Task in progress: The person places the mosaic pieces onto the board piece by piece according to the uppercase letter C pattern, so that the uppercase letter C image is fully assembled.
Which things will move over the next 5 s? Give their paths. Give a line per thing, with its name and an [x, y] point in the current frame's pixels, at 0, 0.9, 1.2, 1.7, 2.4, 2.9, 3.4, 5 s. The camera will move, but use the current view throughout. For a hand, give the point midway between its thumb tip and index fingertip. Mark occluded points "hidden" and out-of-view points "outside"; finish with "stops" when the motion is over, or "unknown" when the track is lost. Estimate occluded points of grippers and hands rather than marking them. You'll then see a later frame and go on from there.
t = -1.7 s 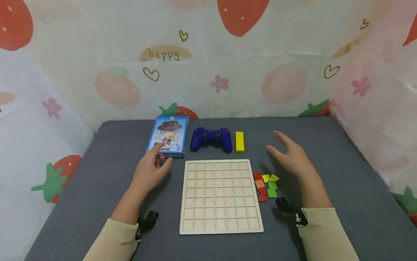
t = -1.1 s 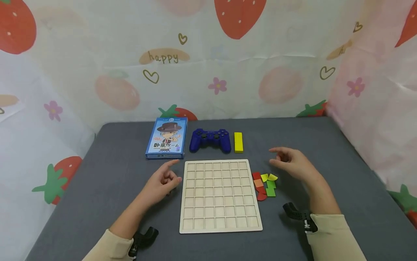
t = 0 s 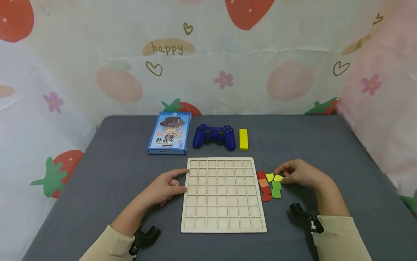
yellow quarter-circle tile: [278, 178] [279, 171] [281, 172] [281, 170] [276, 148] [265, 141] [253, 142] [230, 169]
right hand: [270, 175] [276, 170] [275, 170] [271, 168] [268, 148] [256, 142] [245, 142] [224, 167]

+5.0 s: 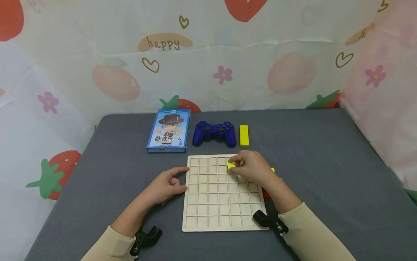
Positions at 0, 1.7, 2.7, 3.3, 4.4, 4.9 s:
red square tile: [262, 172] [262, 172] [262, 172] [262, 172] [260, 160] [261, 159]
right hand: [225, 165] [242, 150] [257, 159] [256, 167] [256, 159] [257, 158]

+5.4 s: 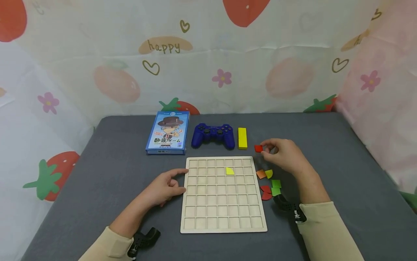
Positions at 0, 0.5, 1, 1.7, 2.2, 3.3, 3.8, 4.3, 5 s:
red square tile: [259, 149] [258, 140] [248, 138] [223, 155] [220, 164] [220, 171] stops
right hand: [256, 149] [256, 142] [246, 140] [223, 155] [219, 161] [221, 164] [235, 150] [255, 143] [266, 162]

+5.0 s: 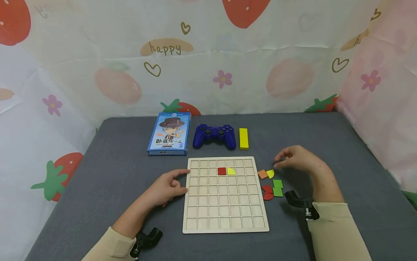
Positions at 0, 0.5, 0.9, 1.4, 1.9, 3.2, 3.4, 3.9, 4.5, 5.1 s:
yellow quarter-circle tile: [270, 173] [269, 172] [269, 170] [264, 166] [262, 164] [261, 160] [261, 154] [258, 145] [246, 143] [227, 151]
right hand: [267, 162] [263, 171] [262, 168] [258, 162] [258, 165] [257, 158] [256, 153] [255, 145] [244, 143] [225, 150]

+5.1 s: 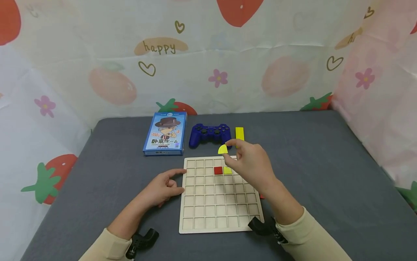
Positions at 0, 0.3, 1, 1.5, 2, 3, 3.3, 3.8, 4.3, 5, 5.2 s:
yellow quarter-circle tile: [223, 150] [214, 157] [209, 169] stops
right hand: [222, 149] [213, 156] [208, 167] [208, 168] [207, 168] [227, 145] [239, 144] [261, 158] [269, 181] [269, 190] [270, 189]

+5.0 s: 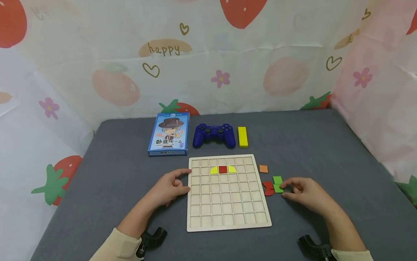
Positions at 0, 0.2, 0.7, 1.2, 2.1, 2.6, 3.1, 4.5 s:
green square tile: [278, 188] [278, 189] [278, 189] [284, 175] [275, 147] [256, 150] [238, 156] [214, 178]
right hand: [273, 187] [273, 186] [273, 185] [280, 173] [271, 149] [253, 151] [237, 157] [213, 176]

